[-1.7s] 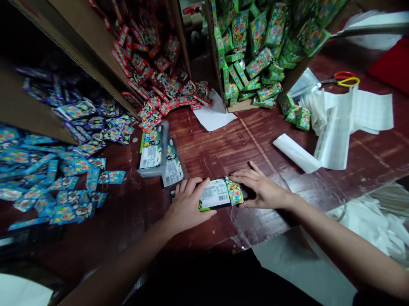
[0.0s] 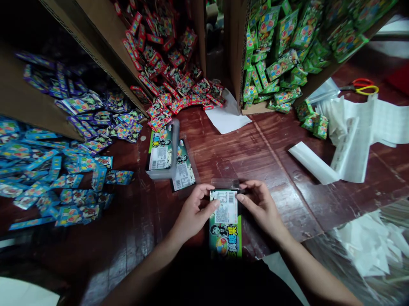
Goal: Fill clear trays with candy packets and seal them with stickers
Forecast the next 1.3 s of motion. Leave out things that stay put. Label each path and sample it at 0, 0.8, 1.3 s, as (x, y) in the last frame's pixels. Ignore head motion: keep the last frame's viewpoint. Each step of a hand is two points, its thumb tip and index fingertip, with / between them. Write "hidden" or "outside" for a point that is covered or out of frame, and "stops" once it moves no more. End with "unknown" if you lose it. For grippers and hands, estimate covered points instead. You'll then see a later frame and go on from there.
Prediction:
left hand: (217, 200)/(215, 190) (223, 192)/(222, 192) (222, 194)/(220, 193)
right hand: (240, 196)/(242, 184) (239, 194)/(238, 193) (244, 196)/(239, 193)

